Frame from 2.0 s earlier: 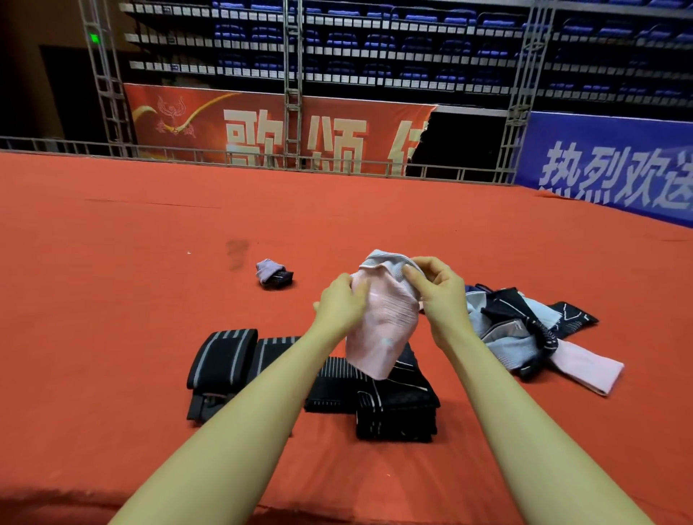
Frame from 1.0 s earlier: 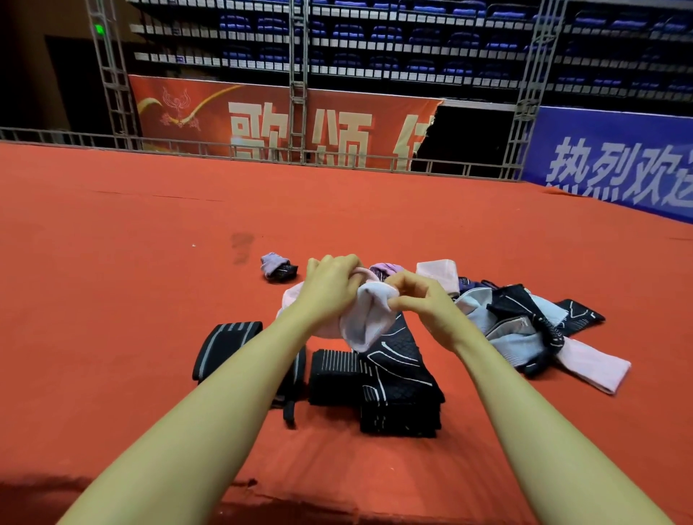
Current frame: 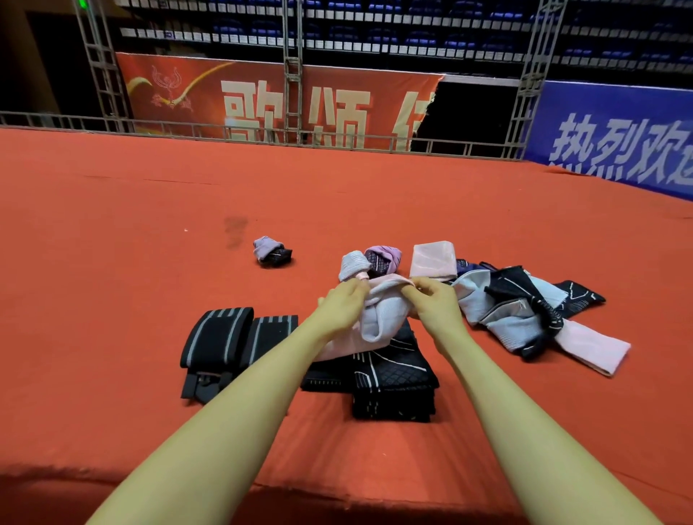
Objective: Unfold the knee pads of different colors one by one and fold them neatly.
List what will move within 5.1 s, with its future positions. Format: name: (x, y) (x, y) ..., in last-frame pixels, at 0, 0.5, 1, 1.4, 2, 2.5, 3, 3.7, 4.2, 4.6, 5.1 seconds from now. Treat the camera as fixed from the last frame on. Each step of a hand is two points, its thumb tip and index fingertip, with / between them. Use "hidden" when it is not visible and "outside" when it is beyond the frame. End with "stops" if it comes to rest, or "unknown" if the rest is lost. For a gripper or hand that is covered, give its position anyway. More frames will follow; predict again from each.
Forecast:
pink knee pad with grey lining: (370, 317) (372, 315) (365, 301) (373, 301) (397, 304) (374, 275) (370, 330) (358, 333) (392, 336) (389, 335) (396, 331)
left hand: (366, 283)/(370, 302) (373, 299)/(364, 297) (362, 271)/(350, 272) (391, 259)/(380, 259) (343, 309)/(351, 303) (318, 293)/(334, 282) (326, 341)/(344, 315) (310, 330)/(319, 313) (373, 317)/(385, 284) (364, 326)/(356, 315) (371, 326)/(375, 303)
right hand: (400, 290)/(393, 292) (387, 312)/(383, 305) (410, 284)/(416, 275) (397, 306)/(411, 283) (432, 283)/(431, 298) (404, 278)/(409, 279) (417, 305)/(428, 324) (358, 347)/(355, 331) (397, 288)/(403, 317) (414, 332)/(422, 351) (414, 322)/(418, 329)

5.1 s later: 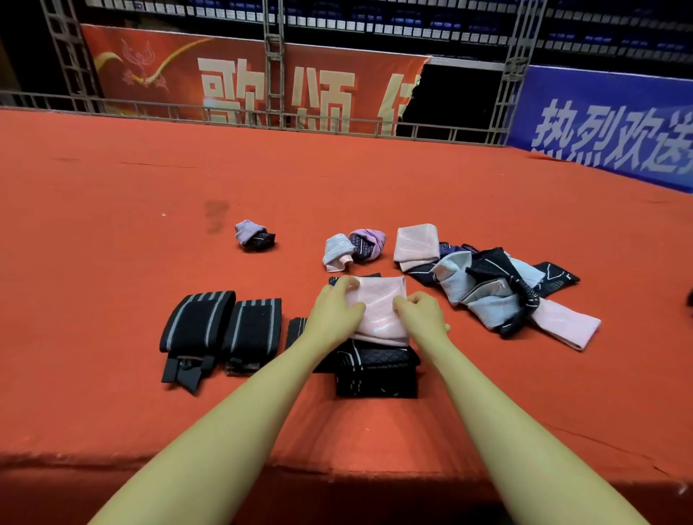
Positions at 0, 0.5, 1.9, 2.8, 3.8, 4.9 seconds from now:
pink knee pad with grey lining: (379, 310) (369, 251) (367, 287) stops
pink knee pad with grey lining: (338, 252) (338, 252) (338, 252) (343, 248) (370, 261) (356, 242)
left hand: (355, 305)/(359, 283) (349, 264)/(352, 246) (340, 264)/(346, 261) (336, 253)/(333, 242) (357, 268)/(372, 257) (342, 226)/(333, 218)
right hand: (397, 301)/(401, 308) (386, 251)/(386, 248) (366, 259)/(357, 256) (354, 241)/(351, 242) (384, 232)/(388, 233) (380, 240)/(382, 245)

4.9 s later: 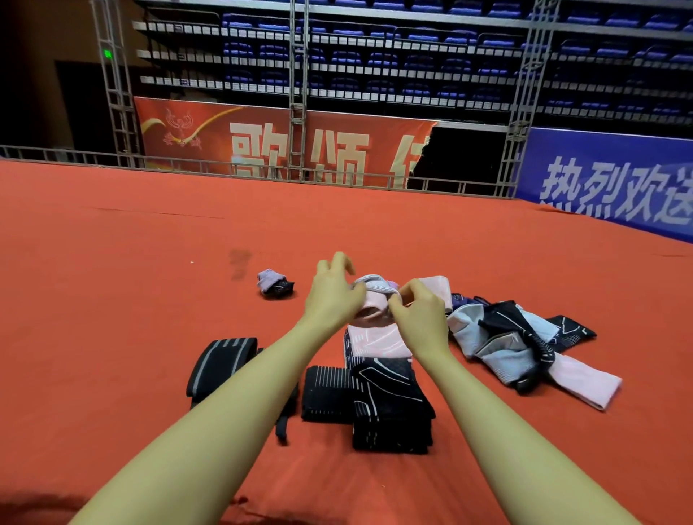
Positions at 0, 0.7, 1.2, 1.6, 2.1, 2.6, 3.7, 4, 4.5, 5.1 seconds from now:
pink knee pad with grey lining: (374, 298) (377, 307) (366, 331) (357, 348) (356, 341) (371, 316) (378, 363) (361, 347) (358, 322) (370, 318)
left hand: (360, 283)/(353, 275) (340, 288)/(346, 291) (334, 299)/(333, 310) (336, 310)/(337, 321) (331, 310)/(329, 314) (331, 303)/(326, 296) (368, 351)/(363, 346) (341, 316)/(349, 307) (333, 298)/(333, 283) (377, 312)/(357, 288)
right hand: (396, 297)/(398, 301) (410, 309)/(410, 299) (402, 321)/(379, 309) (387, 369)/(371, 355) (376, 356)/(376, 344) (410, 316)/(418, 317) (385, 352)/(392, 347) (380, 359)/(388, 344) (378, 314)/(384, 304) (381, 319)/(398, 304)

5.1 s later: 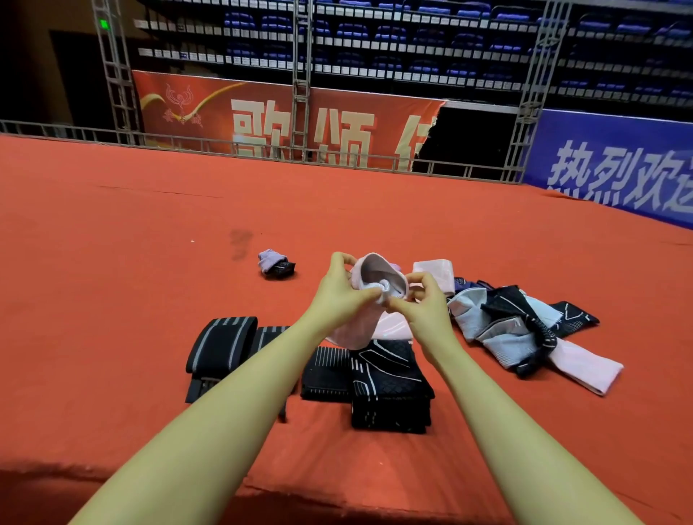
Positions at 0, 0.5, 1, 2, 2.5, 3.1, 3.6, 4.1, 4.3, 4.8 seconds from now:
pink knee pad with grey lining: (370, 298) (375, 281) (399, 325) (367, 323) (389, 298) (378, 356) (365, 358) (354, 363) (356, 356) (361, 350)
left hand: (378, 291)/(358, 267) (351, 260)/(357, 255) (370, 315)/(382, 305) (336, 317)/(344, 308) (328, 303)/(344, 297) (347, 366)/(342, 364) (312, 361)/(311, 344) (309, 357)/(308, 347) (312, 329)/(312, 326) (302, 313)/(305, 304)
right hand: (382, 298)/(400, 284) (414, 278)/(410, 275) (426, 310)/(423, 321) (399, 302)/(397, 323) (421, 294)/(419, 291) (410, 336)/(409, 345) (429, 329)/(422, 336) (403, 341)/(386, 327) (403, 336)/(392, 331) (421, 332)/(411, 333)

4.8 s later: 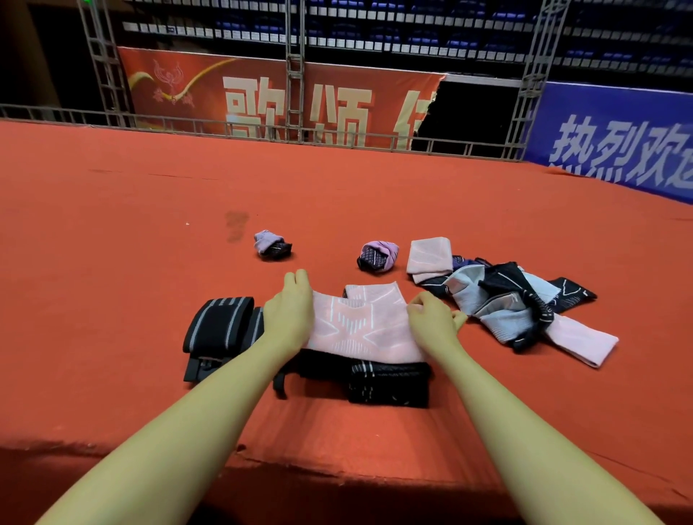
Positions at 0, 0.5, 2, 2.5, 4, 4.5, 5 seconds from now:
pink knee pad with grey lining: (358, 327) (343, 330) (387, 280) (380, 293) (374, 297) stops
left hand: (298, 291)/(301, 282) (308, 274)/(304, 270) (367, 271)/(360, 256) (365, 290)/(350, 283) (366, 285)/(363, 283) (367, 288)/(367, 283) (374, 267)/(372, 269)
right hand: (419, 308)/(409, 309) (357, 343)/(357, 323) (406, 259)/(406, 265) (398, 287)/(397, 291) (379, 287)/(375, 278) (386, 289)/(377, 286) (393, 268)/(386, 267)

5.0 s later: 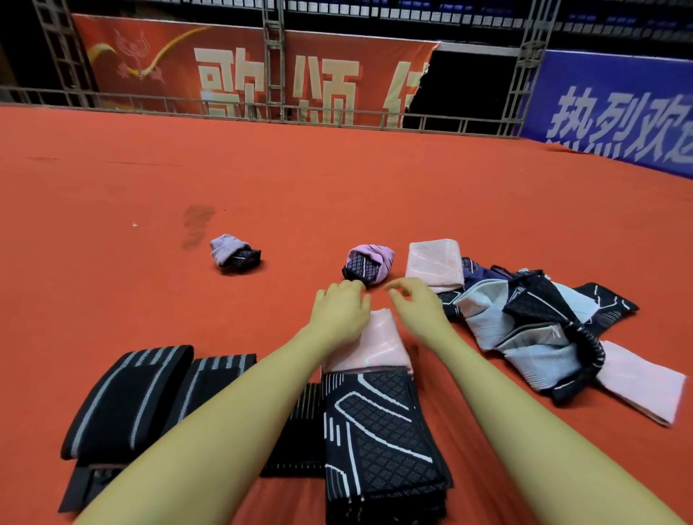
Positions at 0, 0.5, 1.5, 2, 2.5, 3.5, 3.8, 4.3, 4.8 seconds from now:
flat pale pink knee pad: (434, 263) (431, 258) (441, 274) (433, 307) (401, 343) (374, 406) (373, 407) (440, 329) (444, 358)
left hand: (364, 291)/(361, 291) (403, 277)/(406, 272) (406, 227)/(415, 226) (377, 262)/(374, 264) (387, 286)/(374, 283) (333, 376)/(305, 377) (343, 374)/(313, 342) (403, 328)/(403, 302) (421, 350)/(418, 333)
right hand: (390, 291)/(380, 288) (445, 294)/(441, 281) (444, 233)/(442, 229) (460, 268)/(439, 248) (407, 276)/(397, 279) (383, 386)/(392, 356) (393, 376)/(403, 352) (469, 292)/(468, 266) (460, 338)/(465, 312)

